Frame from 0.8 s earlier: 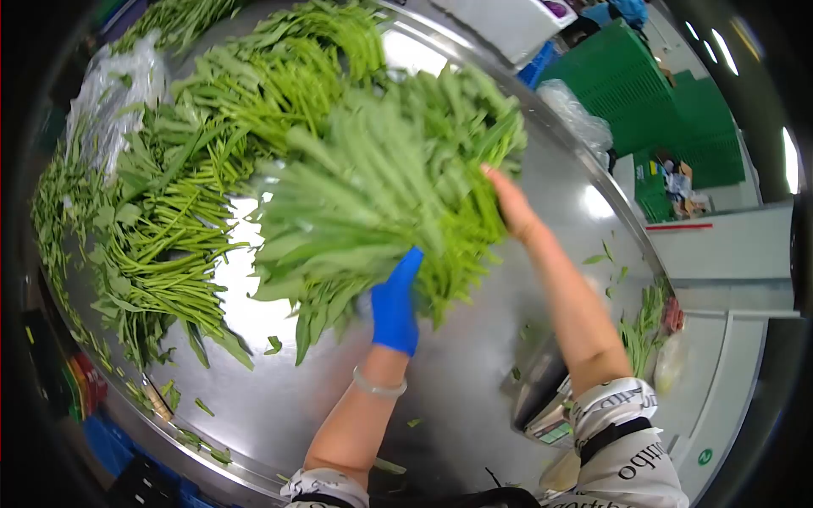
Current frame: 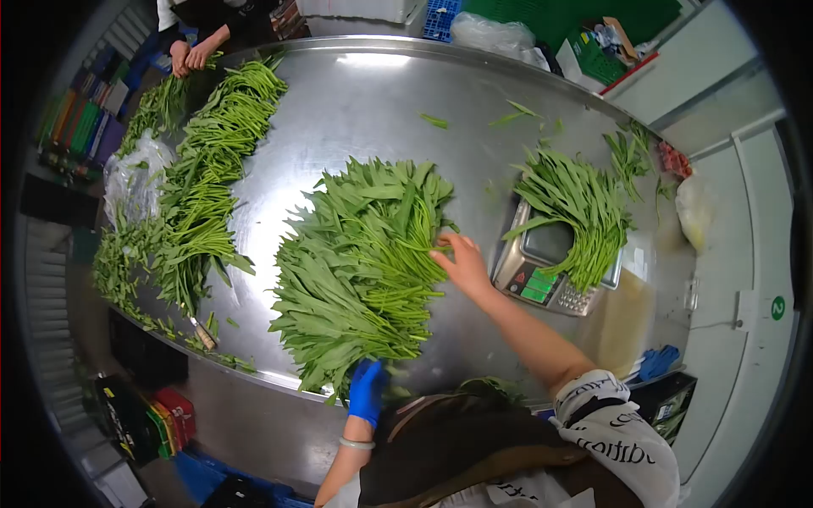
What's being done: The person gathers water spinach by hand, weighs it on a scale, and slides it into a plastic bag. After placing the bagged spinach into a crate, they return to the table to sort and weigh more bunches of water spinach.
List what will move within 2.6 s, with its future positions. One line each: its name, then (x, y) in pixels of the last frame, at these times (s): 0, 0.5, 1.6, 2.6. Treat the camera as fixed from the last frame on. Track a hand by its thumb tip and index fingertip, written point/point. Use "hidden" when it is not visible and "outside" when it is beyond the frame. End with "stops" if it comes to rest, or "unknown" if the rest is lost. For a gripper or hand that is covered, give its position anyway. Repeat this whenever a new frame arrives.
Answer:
few stalks of water spinach: hidden (430, 216) (605, 227) hidden
left hand: (374, 366)/(378, 362) (414, 340)/(411, 327) (442, 274)/(452, 251) (447, 288)/(458, 277)
right hand: (432, 254)/(441, 238) (441, 238)/(440, 234) (599, 245)/(607, 242) (625, 452)/(638, 465)

